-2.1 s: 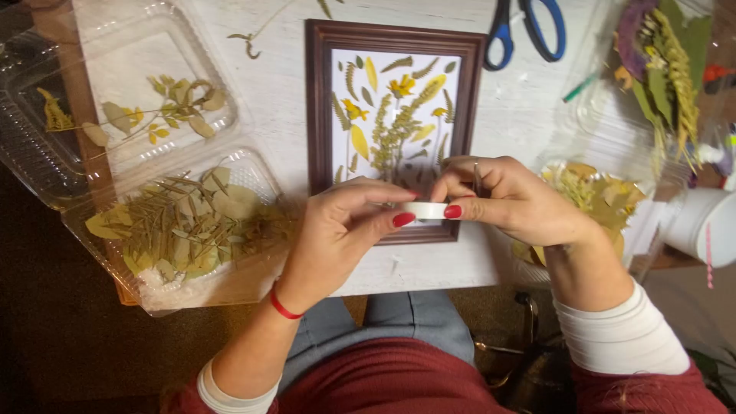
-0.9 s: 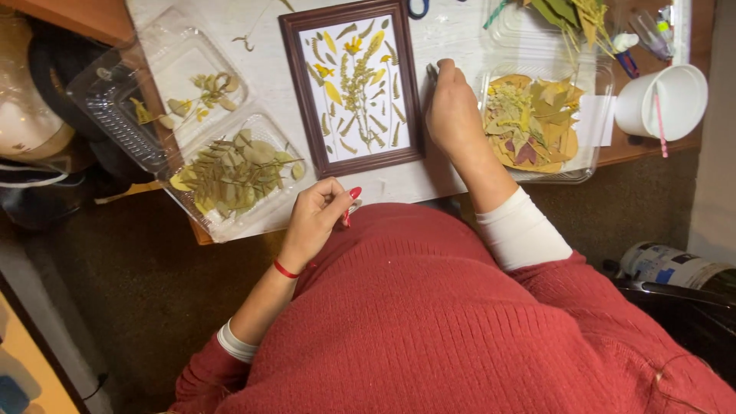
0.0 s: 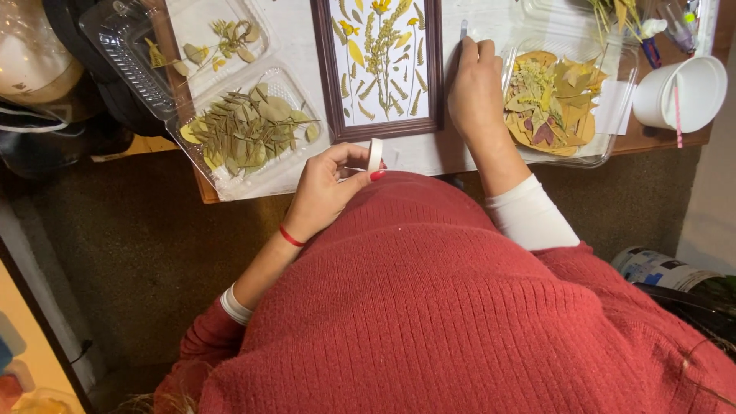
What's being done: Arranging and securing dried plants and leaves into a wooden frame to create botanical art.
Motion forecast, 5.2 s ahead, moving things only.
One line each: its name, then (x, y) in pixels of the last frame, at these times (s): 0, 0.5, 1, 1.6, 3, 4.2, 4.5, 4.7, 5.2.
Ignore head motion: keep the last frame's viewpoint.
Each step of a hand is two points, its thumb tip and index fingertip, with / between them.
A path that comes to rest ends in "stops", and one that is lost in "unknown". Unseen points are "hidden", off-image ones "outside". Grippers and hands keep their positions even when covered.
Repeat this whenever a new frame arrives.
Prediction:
small white tape roll: (375, 156) (386, 157) (386, 164) (384, 162) (392, 163) hidden hidden hidden (346, 160)
curved metal tweezers: (463, 37) (452, 48) stops
small oval green leaf: (355, 16) hidden hidden hidden hidden (334, 13) (332, 14) outside (398, 24)
left hand: (377, 174)/(378, 163) (385, 180)/(384, 168) (385, 184)/(382, 169) (387, 174)/(372, 137) (395, 175)/(387, 139) (342, 166)/(346, 148) (344, 168)/(346, 150) (350, 169)/(346, 151) (354, 168)/(348, 151)
right hand: (466, 72)/(471, 37) (401, 165)/(392, 138) (394, 175)/(387, 147) (394, 179)/(392, 158) (395, 145)/(407, 125) (357, 20)/(357, 16) (357, 20)/(356, 22) (367, 19)/(363, 23) (418, 63)/(424, 58)

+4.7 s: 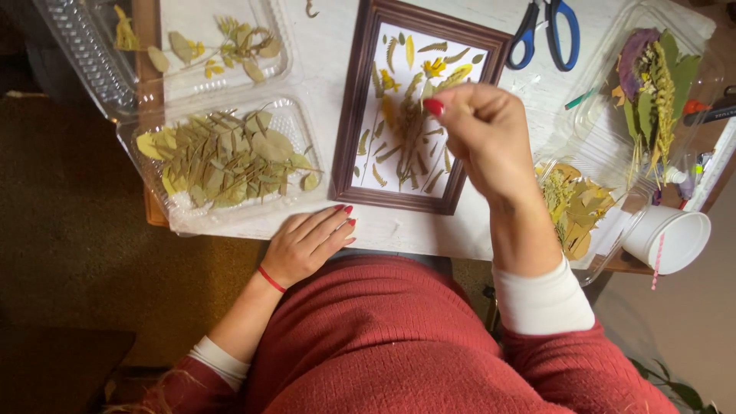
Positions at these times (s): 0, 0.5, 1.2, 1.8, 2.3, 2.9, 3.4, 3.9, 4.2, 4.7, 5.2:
small oval green leaf: (428, 91) (492, 206) (441, 157) (348, 156) (329, 162) (314, 159) (302, 158) (286, 161) (284, 163) (287, 152) hidden
left hand: (349, 240)/(352, 222) (352, 236)/(353, 221) (340, 242)/(339, 231) (262, 237)/(249, 230) (243, 203)/(238, 202) (237, 196)/(227, 191) (242, 196)/(227, 196) (234, 197)/(226, 199) (233, 199)/(224, 201) (233, 199)/(225, 201) (229, 204)/(222, 208)
right hand: (441, 105)/(434, 108) (499, 225)/(507, 221) (450, 175)/(454, 176) (357, 167)/(357, 161) (340, 171)/(340, 167) (325, 168)/(325, 164) (315, 164)/(316, 163) (298, 170)/(297, 167) (296, 171)/(294, 166) (301, 154)/(302, 144) (232, 172)/(231, 161)

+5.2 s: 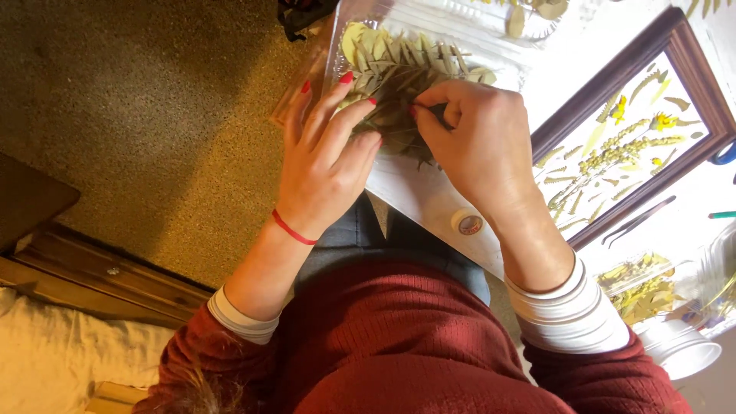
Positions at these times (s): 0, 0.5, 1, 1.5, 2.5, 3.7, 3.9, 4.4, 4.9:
left hand: (376, 140)/(369, 139) (376, 140)/(367, 140) (371, 140)/(363, 141) (371, 143)/(368, 142) (369, 143)/(366, 139) (434, 196)/(436, 187) (511, 258)/(516, 259) (554, 334)/(555, 326) (585, 330)/(598, 321)
right hand: (421, 110)/(427, 98) (416, 110)/(421, 99) (399, 109)/(413, 94) (428, 97)/(436, 91) (408, 99)/(399, 89) (535, 223)/(550, 228) (556, 263)/(555, 276) (582, 318)/(579, 342) (606, 312)/(614, 317)

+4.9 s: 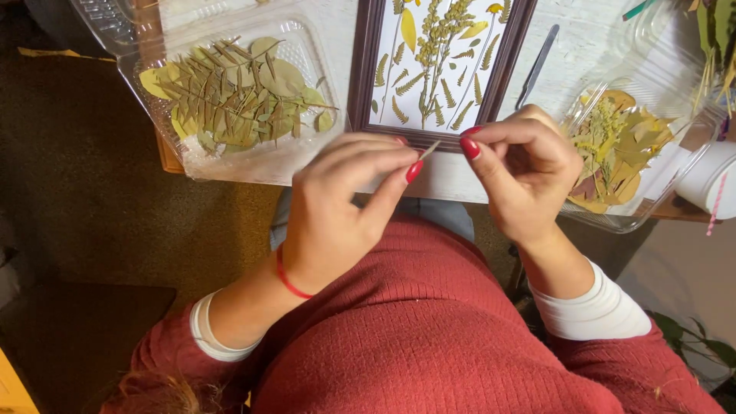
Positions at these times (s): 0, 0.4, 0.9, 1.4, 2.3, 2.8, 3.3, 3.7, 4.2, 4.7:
small oval green leaf: (429, 151) (453, 172) (452, 110) (438, 65) hidden hidden outside outside outside outside
left hand: (406, 170)/(412, 155) (425, 167)/(441, 150) (439, 124)/(444, 114) (426, 75)/(431, 66) (419, 52)/(423, 14) (419, 43)/(414, 11) (413, 42)/(417, 8) (418, 40)/(419, 8) (394, 124)/(392, 100) (387, 123)/(383, 93)
right hand: (467, 142)/(477, 142) (470, 158)/(483, 158) (466, 114)/(465, 98) (448, 52)/(479, 24) outside outside outside outside (414, 71)/(444, 23) (404, 69)/(430, 1)

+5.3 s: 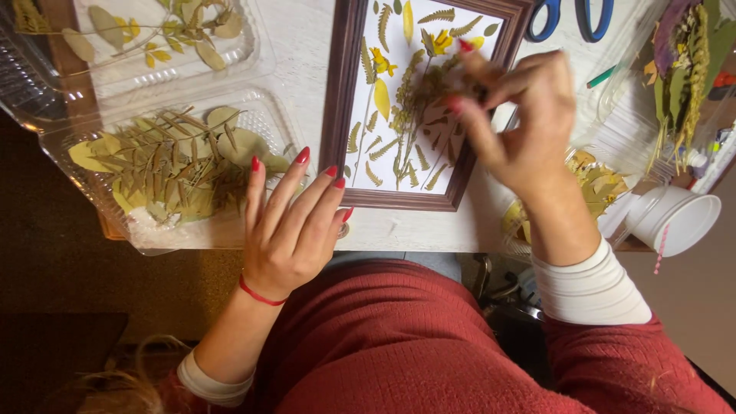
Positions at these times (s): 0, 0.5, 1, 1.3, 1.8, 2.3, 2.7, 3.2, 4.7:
curved metal tweezers: (506, 110) (506, 110) (511, 112) (514, 113) (491, 134) (482, 199) (473, 192) outside outside
small oval green leaf: hidden hidden hidden hidden hidden (385, 49) (385, 49) hidden (402, 54)
left hand: (345, 206)/(336, 181) (343, 185)/(342, 166) (397, 223)/(394, 203) (413, 228)/(420, 213) (450, 204)/(461, 207) (411, 182)/(426, 187) (409, 185)/(424, 182) (404, 272)/(409, 263) (400, 198)/(395, 161)
right hand: (450, 98)/(486, 92) (523, 121)/(534, 123) (528, 133)/(548, 132) (518, 142)/(548, 129) (494, 173)/(494, 156) (471, 191)/(477, 157) (440, 199)/(445, 162) (476, 22)/(485, 11) (428, 28)/(432, 1)

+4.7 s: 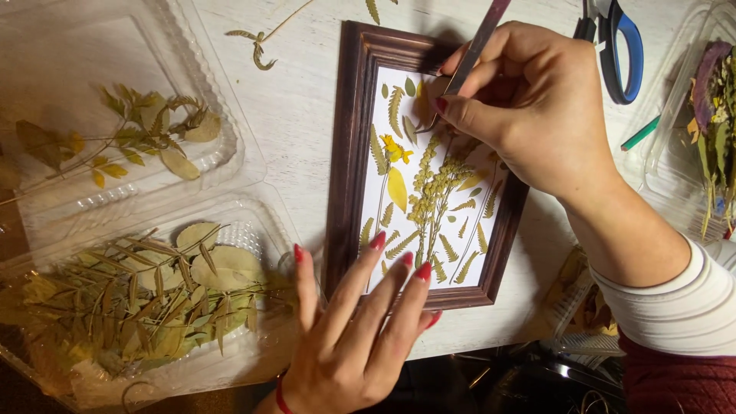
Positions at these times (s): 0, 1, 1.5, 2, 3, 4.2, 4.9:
curved metal tweezers: (469, 58) (468, 66) (564, 65) (630, 130) (703, 223) (520, 385) (539, 397)
left hand: (438, 324)/(427, 276) (423, 307)/(409, 260) (418, 311)/(408, 262) (423, 305)/(414, 262) (395, 362)/(396, 353) (355, 384)/(358, 378) (354, 386)/(357, 380)
right hand: (447, 104)/(452, 74) (443, 106)/(452, 77) (516, 101)/(541, 82) (595, 144)/(616, 132) (735, 248)/outside (487, 387)/(503, 367) (502, 393)/(521, 378)

